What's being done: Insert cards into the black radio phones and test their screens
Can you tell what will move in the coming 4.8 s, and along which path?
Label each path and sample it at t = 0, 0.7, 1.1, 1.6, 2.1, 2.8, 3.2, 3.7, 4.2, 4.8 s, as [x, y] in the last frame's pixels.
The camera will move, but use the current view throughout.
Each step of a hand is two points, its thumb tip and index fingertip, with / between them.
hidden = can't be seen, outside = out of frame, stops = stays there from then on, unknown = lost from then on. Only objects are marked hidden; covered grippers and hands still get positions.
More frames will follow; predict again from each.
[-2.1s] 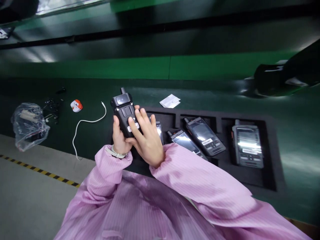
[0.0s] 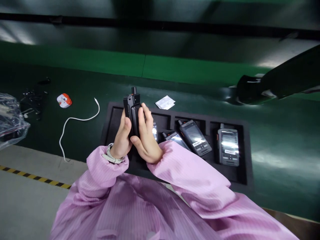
black radio phone with antenna: [132, 115] [147, 120] [147, 121] [140, 119] [132, 117] [138, 114] [143, 112] [139, 100] [139, 107] [139, 107]
black battery pack with white label: [135, 119] [155, 125] [153, 129] [145, 122] [135, 122] hidden hidden hidden hidden hidden
left hand: [126, 116]/[135, 103] [146, 125]/[147, 105] [145, 128]/[146, 105] [154, 124]/[145, 105] unknown
right hand: [131, 138]/[141, 107] [156, 141]/[163, 109] [154, 151]/[160, 110] [145, 154]/[154, 105] [133, 137]/[138, 116] [138, 128]/[135, 113] [145, 118]/[140, 108] [140, 118]/[142, 105] [141, 123]/[143, 99] [140, 121]/[142, 101]

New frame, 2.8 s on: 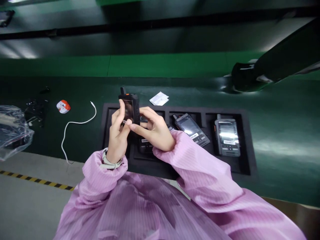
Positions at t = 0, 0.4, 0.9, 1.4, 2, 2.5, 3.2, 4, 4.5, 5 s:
black radio phone with antenna: [129, 113] [133, 110] [130, 100] [131, 106] stops
left hand: [131, 119]/[122, 100] [137, 108]/[137, 105] [134, 96]/[134, 96] [135, 104]/[135, 100] [136, 105]/[135, 103] stops
right hand: [129, 126]/[127, 112] [134, 116]/[131, 107] [132, 116]/[134, 104] [134, 121]/[135, 98] [133, 120]/[134, 101] [134, 119]/[135, 99] stops

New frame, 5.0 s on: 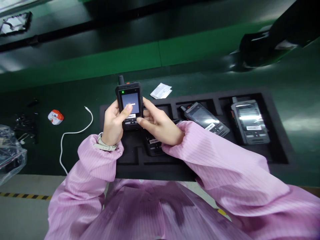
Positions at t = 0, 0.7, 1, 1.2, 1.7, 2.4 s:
black radio phone with antenna: [130, 106] [127, 115] [129, 115] [129, 116] [128, 116] [133, 117]
left hand: [134, 102]/[133, 101] [129, 111]/[129, 109] [130, 112]/[128, 110] [128, 116]/[129, 110] [126, 117]/[128, 110] [136, 118]/[136, 111]
right hand: [135, 120]/[132, 95] [125, 138]/[134, 102] [126, 138]/[135, 104] [127, 137]/[135, 104] [127, 135]/[134, 107] [139, 107]/[132, 109]

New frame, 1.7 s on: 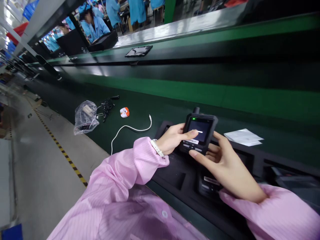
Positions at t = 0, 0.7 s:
black radio phone with antenna: [198, 134] [204, 137]
left hand: [206, 131]/[199, 129] [217, 138]/[209, 134]
right hand: [190, 148]/[204, 130] [218, 131]/[204, 130]

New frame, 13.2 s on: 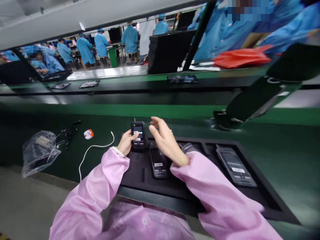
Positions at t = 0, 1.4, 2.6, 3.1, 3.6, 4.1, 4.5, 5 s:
black radio phone with antenna: [138, 135] [144, 134] stops
left hand: [142, 132]/[140, 130] [147, 133]/[145, 130] [148, 137]/[145, 130] stops
right hand: [152, 128]/[150, 120] [148, 133]/[148, 135] stops

